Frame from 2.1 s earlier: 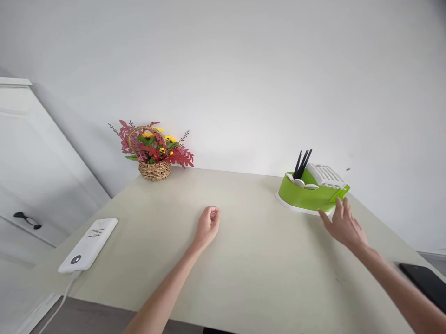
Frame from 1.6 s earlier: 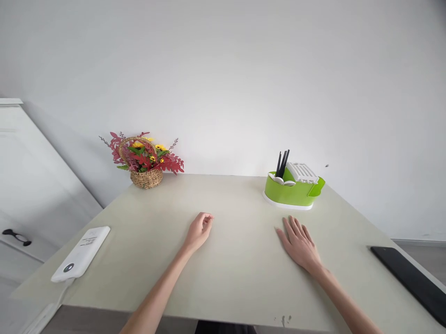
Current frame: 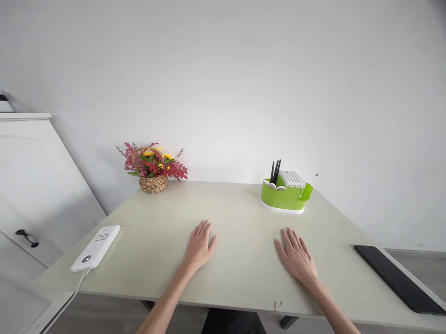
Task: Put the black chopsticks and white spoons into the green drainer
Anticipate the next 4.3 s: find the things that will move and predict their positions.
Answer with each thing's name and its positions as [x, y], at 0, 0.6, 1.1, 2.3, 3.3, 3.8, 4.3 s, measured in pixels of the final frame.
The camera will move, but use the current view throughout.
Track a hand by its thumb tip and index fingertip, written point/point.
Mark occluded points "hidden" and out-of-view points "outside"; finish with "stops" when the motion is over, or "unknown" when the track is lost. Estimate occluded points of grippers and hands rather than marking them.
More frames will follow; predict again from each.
green utensil drainer: [286, 196] [286, 196] [286, 196] [286, 196] [286, 196] [286, 196] [264, 201]

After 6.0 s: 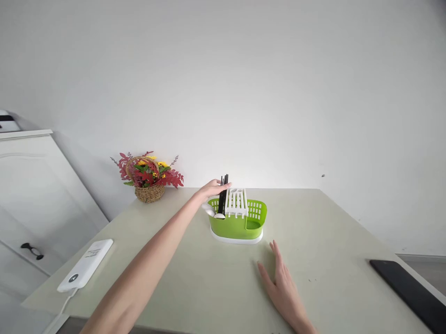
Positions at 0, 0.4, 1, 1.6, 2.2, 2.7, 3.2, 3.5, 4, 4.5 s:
bunch of black chopsticks: hidden [223, 195] [181, 185] [151, 255] [157, 253] [152, 250] stops
bunch of white spoons: [213, 212] [213, 212] [213, 212] [213, 212] [213, 212] [213, 212] [213, 212] [221, 215] [221, 212] [211, 194]
right hand: [262, 264]/[274, 243] [262, 266]/[271, 243] [261, 269]/[270, 247] [262, 274]/[270, 251] [262, 273]/[270, 251] [263, 272]/[268, 249] stops

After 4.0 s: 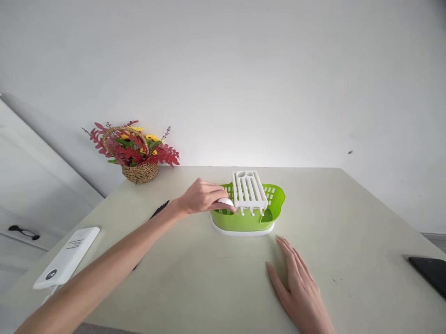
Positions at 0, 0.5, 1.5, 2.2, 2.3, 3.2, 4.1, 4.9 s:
green utensil drainer: [246, 209] [246, 209] [246, 209] [246, 209] [246, 209] [252, 213] [186, 184] [183, 184]
bunch of black chopsticks: [156, 215] [156, 215] [156, 215] [156, 215] [156, 215] [156, 215] [156, 215] [146, 239]
bunch of white spoons: [224, 201] [211, 177] [166, 224] [172, 228] [172, 228] [170, 232] stops
left hand: [234, 211]/[223, 204] [211, 151]/[201, 169] [184, 200]/[170, 212] [189, 209]/[176, 219] [190, 211]/[177, 220] [258, 195]/[250, 180] [180, 174]/[183, 161] [136, 265]/[135, 257]
right hand: [273, 267]/[278, 241] [272, 268]/[277, 243] [274, 269]/[278, 246] [274, 270]/[277, 246] [274, 269]/[277, 245] [275, 270]/[275, 247] [270, 274]/[273, 247] [271, 279]/[273, 249]

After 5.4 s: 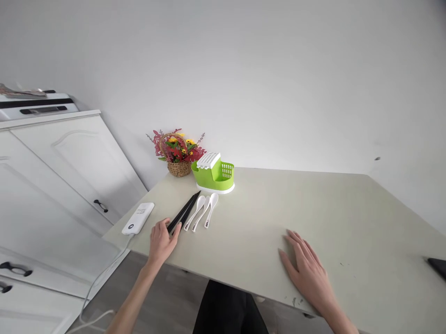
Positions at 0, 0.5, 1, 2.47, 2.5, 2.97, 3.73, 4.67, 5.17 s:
bunch of black chopsticks: [183, 212] [186, 211] [181, 210] [253, 204] [251, 205] [261, 213] [258, 215] [251, 220] [251, 222]
left hand: [179, 226]/[172, 220] [184, 219]/[181, 216] [182, 215]/[181, 210] [251, 218]/[253, 227] [252, 218]/[254, 226] [265, 224]/[263, 236] [261, 233]/[264, 245] [252, 239]/[248, 238] [254, 238]/[247, 234]
right hand: [282, 252]/[284, 236] [282, 252]/[284, 236] [281, 250]/[282, 236] [249, 206]/[247, 195] [247, 204]/[244, 196] [247, 195]/[261, 217] [245, 201]/[258, 222] [248, 212]/[254, 208] [252, 210]/[258, 205]

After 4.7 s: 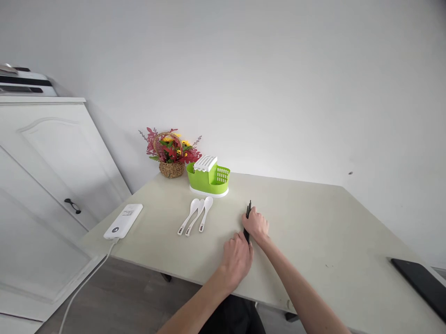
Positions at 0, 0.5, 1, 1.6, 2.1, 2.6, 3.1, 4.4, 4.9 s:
green utensil drainer: [208, 178] [208, 178] [208, 178] [208, 178] [208, 178] [208, 178] [208, 178] [232, 180] [260, 185]
bunch of white spoons: [197, 214] [197, 214] [197, 214] [202, 211] [207, 210] [278, 221] [278, 224] [276, 233] [276, 233]
left hand: [249, 244]/[244, 243] [250, 243]/[243, 239] [200, 221]/[185, 213] [203, 216]/[197, 214] [207, 217]/[205, 222] [273, 232]/[274, 235] [280, 243]/[277, 238] [242, 169]/[238, 161] [275, 176]/[271, 166]
right hand: [243, 217]/[249, 213] [247, 215]/[253, 211] [275, 240]/[276, 229] [276, 244]/[278, 235] [276, 242]/[276, 235] [289, 224]/[292, 215] [281, 220]/[277, 214] [288, 218]/[287, 213] [291, 218]/[290, 214]

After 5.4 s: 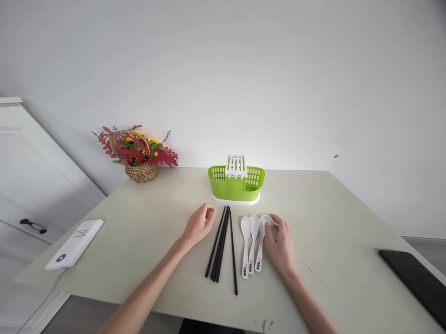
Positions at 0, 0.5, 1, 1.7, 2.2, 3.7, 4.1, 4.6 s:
pair of black chopsticks: hidden hidden hidden [210, 241] [203, 221] [220, 148] [221, 167] [204, 165]
left hand: [216, 211]/[214, 215] [221, 228]/[214, 231] [220, 231]/[214, 232] [215, 230]/[209, 234] [199, 241]/[197, 243] [189, 212]/[193, 215] [190, 213]/[192, 220] [194, 217]/[195, 226]
right hand: [268, 223]/[269, 216] [266, 224]/[270, 217] [266, 224]/[271, 218] [266, 224]/[270, 218] [266, 225]/[270, 220] [224, 128]/[229, 139] [219, 151]/[225, 158] [211, 180]/[212, 180]

